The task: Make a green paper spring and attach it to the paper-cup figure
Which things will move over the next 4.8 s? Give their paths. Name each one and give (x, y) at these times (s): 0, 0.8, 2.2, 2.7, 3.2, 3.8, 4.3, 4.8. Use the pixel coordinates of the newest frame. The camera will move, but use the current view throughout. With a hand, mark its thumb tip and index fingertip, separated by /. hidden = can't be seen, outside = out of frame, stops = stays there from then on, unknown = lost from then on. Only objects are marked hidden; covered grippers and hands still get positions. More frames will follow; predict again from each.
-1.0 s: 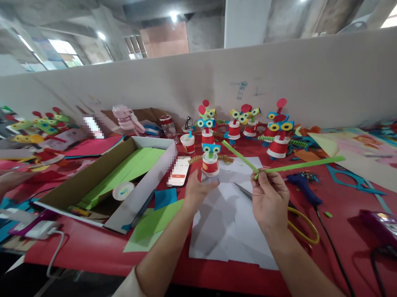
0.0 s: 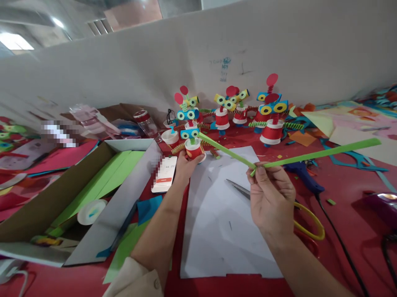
green paper strip: (226, 151) (235, 149) (185, 174) (185, 175) (182, 175) (184, 177) (182, 175) (178, 179)
green paper strip: (318, 154) (322, 155) (224, 151) (221, 154) (219, 153) (219, 151) (214, 150) (211, 148)
left hand: (204, 154)/(194, 149) (204, 160)/(192, 151) (205, 177)/(207, 176) (209, 184)/(206, 177) (208, 184)/(202, 174) (210, 183)/(211, 181) (207, 180)/(209, 183) (208, 181)/(206, 181)
right hand: (258, 167)/(262, 167) (263, 166)/(267, 165) (210, 176)/(211, 176) (210, 176)/(210, 178) (209, 183)/(209, 179) (210, 182)/(213, 174) (207, 183)/(209, 185) (210, 183)/(208, 187)

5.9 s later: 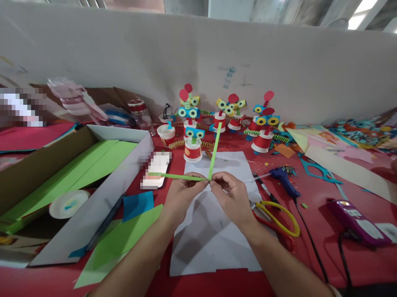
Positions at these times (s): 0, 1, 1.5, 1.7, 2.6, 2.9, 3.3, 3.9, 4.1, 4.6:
green paper strip: (178, 177) (178, 175) (180, 174) (176, 175) (208, 189) stops
green paper strip: (215, 151) (199, 203) stops
blue hot glue gun: (284, 179) (283, 176) (282, 174) (287, 171) (240, 209) (235, 206) stops
left hand: (210, 182)/(207, 183) (203, 178)/(202, 178) (202, 178)/(203, 176) (203, 182)/(203, 180) (202, 198)/(203, 199) stops
right hand: (210, 182)/(209, 184) (263, 184)/(264, 180) (282, 181)/(285, 183) (287, 176)/(293, 180) (239, 220)/(242, 225) (232, 213)/(241, 227) (233, 212)/(240, 224) stops

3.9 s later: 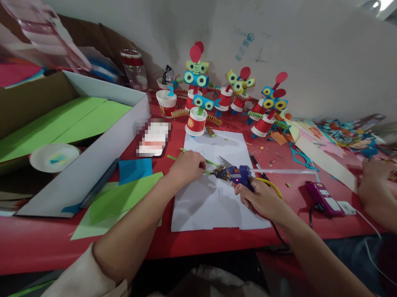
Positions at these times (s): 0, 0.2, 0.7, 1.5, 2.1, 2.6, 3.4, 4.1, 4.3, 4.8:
green paper strip: (208, 162) (208, 162) (208, 162) (208, 161) (189, 120) (163, 128) (179, 129) (214, 133) (231, 120) (219, 157)
green paper strip: (207, 173) (207, 173) (207, 173) (207, 173) (207, 173) (196, 155) (227, 113) (237, 139) (248, 155) (266, 117)
blue hot glue gun: (239, 176) (239, 175) (240, 175) (241, 175) (272, 157) (277, 162) stops
left hand: (201, 170)/(205, 173) (200, 170)/(205, 173) (201, 170)/(204, 172) (199, 170)/(203, 173) (199, 141)/(207, 148) (176, 126)/(181, 126) (208, 151)/(210, 153) (230, 188)/(227, 189) (220, 163)/(229, 165) (225, 162)/(222, 161)
right hand: (235, 183)/(238, 191) (234, 184)/(237, 190) (235, 183)/(239, 191) (235, 183)/(240, 192) (271, 163)/(275, 160) (214, 164)/(212, 166) (229, 146)/(232, 147) (225, 156)/(229, 163) (232, 149)/(233, 157) (235, 142)/(229, 144)

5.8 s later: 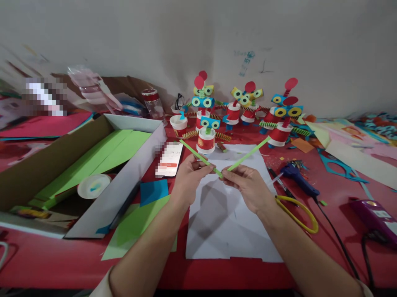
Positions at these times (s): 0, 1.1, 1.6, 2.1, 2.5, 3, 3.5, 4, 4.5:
green paper strip: (200, 157) (200, 161) (201, 162) (201, 164) (199, 166) (196, 165) stops
green paper strip: (247, 155) (248, 154) (247, 153) (248, 151) (249, 150) (240, 140) stops
left hand: (215, 166)/(208, 160) (221, 173)/(217, 171) (223, 177)/(218, 172) (224, 179)/(218, 174) (225, 179)/(218, 174) (225, 174)/(217, 170) stops
right hand: (221, 171)/(222, 172) (224, 172)/(222, 170) (225, 176)/(224, 170) (225, 175)/(226, 170) (226, 176)/(225, 170) (225, 174)/(225, 174) (226, 174)/(226, 176) (233, 167)/(229, 169) (226, 172)/(225, 173)

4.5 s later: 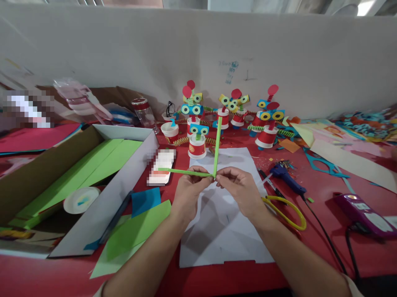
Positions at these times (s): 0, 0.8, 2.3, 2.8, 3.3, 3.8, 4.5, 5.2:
green paper strip: (185, 172) (193, 183) (195, 155) (189, 163) (187, 167) (183, 170) (186, 171) (243, 197)
green paper strip: (218, 147) (220, 147) (237, 162) (236, 160) (223, 150) (215, 147) (220, 148) (211, 150)
left hand: (214, 178)/(205, 173) (215, 179)/(211, 176) (215, 177)/(211, 178) (214, 179)/(211, 182) (213, 175)/(212, 178) (213, 172)/(212, 175) stops

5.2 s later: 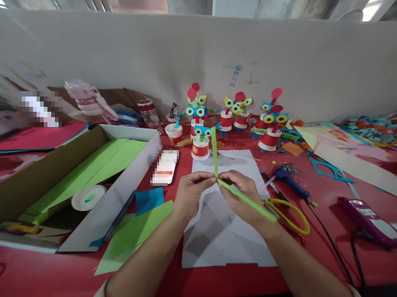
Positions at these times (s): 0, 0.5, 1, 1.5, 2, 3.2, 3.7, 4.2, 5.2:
green paper strip: (246, 199) (196, 158) (196, 163) (194, 165) (198, 164) (192, 163) (207, 186) (198, 171) (193, 165)
green paper strip: (215, 152) (241, 163) (241, 160) (246, 166) (247, 166) (243, 166) (248, 172) (251, 171) (244, 169)
left hand: (219, 179)/(215, 175) (215, 174)/(213, 175) (220, 178)/(218, 181) (219, 178)/(219, 177) (219, 178)/(219, 179) (210, 176)/(212, 177) (216, 185)/(221, 182) (218, 177)/(220, 181) (213, 179)/(213, 179)
right hand: (220, 183)/(215, 182) (218, 179)/(217, 183) (220, 178)/(219, 181) (218, 180)/(216, 181) (218, 176)/(218, 179) (251, 164)/(253, 167) unknown

